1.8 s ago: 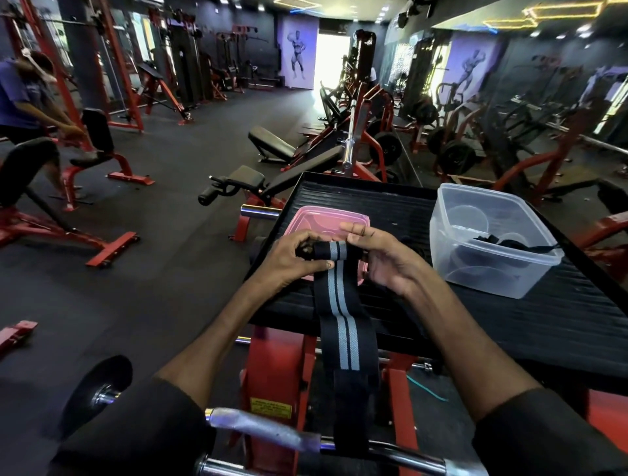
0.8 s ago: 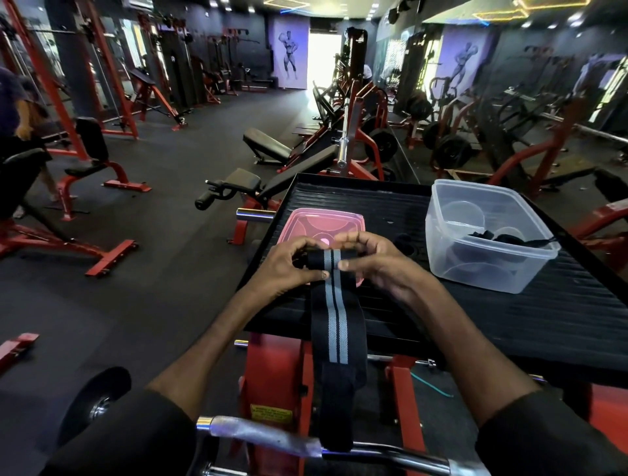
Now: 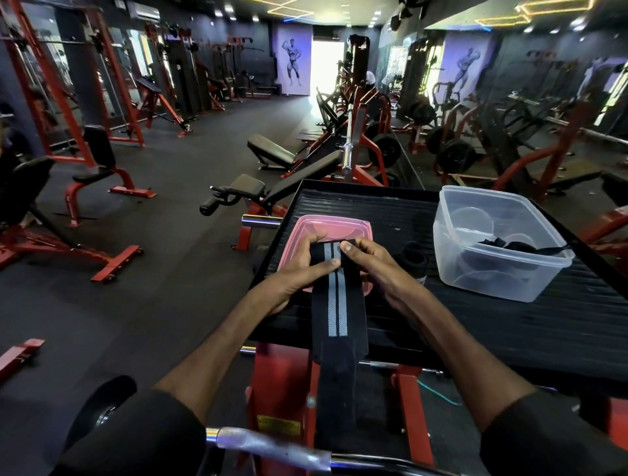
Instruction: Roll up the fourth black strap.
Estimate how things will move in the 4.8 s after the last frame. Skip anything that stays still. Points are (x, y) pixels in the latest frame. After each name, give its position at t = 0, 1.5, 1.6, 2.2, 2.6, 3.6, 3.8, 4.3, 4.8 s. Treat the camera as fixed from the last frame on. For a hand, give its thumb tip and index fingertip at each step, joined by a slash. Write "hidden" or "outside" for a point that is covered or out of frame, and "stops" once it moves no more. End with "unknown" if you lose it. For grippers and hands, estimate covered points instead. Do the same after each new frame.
black strap with grey stripes: (335, 275) (334, 269) (336, 270) (339, 270) (337, 269) (334, 263) (336, 256) (338, 252) (334, 249)
left hand: (336, 264)/(331, 238) (332, 276)/(323, 246) (330, 277)/(325, 244) (333, 283)/(326, 254) (329, 284)/(329, 247) (335, 283)/(329, 245) (332, 278)/(330, 245) (337, 274)/(328, 243) (339, 272)/(326, 231)
right hand: (342, 244)/(340, 252) (341, 248)/(330, 255) (344, 250)/(337, 250) (350, 270)/(340, 240) (343, 272)/(343, 256) (343, 251)/(331, 253) (343, 257)/(341, 245) (348, 277)/(345, 237) (336, 245)/(336, 237)

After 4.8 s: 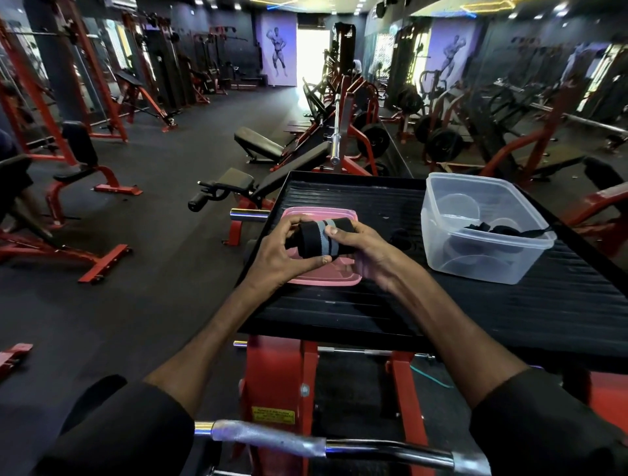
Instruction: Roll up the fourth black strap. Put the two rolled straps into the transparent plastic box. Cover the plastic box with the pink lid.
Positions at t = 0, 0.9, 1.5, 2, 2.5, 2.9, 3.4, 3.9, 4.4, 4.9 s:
black strap with grey stripes: (322, 238) (335, 233) (321, 239) (325, 250) (430, 170) (479, 178) (471, 206) (453, 219) stops
rolled black striped strap: (402, 241) (402, 241) (395, 258) (400, 255) (494, 181) (536, 181) (523, 210) (515, 223) stops
pink plastic lid: (319, 250) (319, 250) (319, 250) (319, 250) (319, 250) (319, 250) (319, 250) (319, 250) (405, 241) (384, 218)
left hand: (327, 261)/(314, 221) (325, 202)/(346, 209) (331, 247)/(316, 224) (338, 270)/(324, 239) (449, 190)/(424, 157) (504, 188)/(470, 167) (482, 215)/(456, 200) (464, 200)/(454, 191) (277, 239)/(275, 229) (294, 236)/(285, 218)
right hand: (324, 234)/(324, 227) (329, 241)/(340, 214) (375, 249)/(391, 201) (385, 277)/(400, 246) (475, 202)/(489, 163) (520, 198)/(527, 166) (506, 223)/(498, 210) (482, 189)/(473, 186) (323, 277)/(314, 272) (343, 228)/(331, 225)

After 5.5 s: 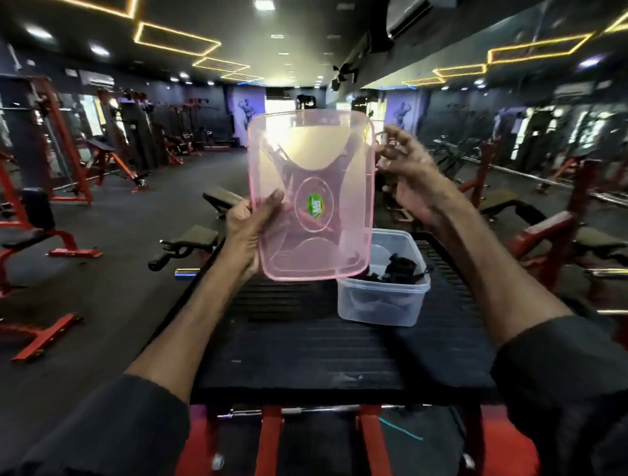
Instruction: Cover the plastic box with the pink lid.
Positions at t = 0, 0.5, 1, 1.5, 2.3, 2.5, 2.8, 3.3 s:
pink plastic lid: (313, 196) (392, 223) (392, 251) (373, 256) (343, 265) stops
left hand: (284, 201)/(281, 201) (368, 209)/(369, 206) (378, 226)/(368, 221) (352, 247)/(348, 242) (321, 255)/(313, 249) (324, 250)/(313, 245) (324, 250)/(312, 232) (327, 252)/(317, 247)
right hand: (376, 173)/(376, 137) (422, 229)/(433, 212) (414, 257)/(411, 255) (394, 253)/(401, 247) (363, 257)/(371, 249) (361, 251)/(370, 246) (363, 247)/(367, 234) (354, 251)/(360, 244)

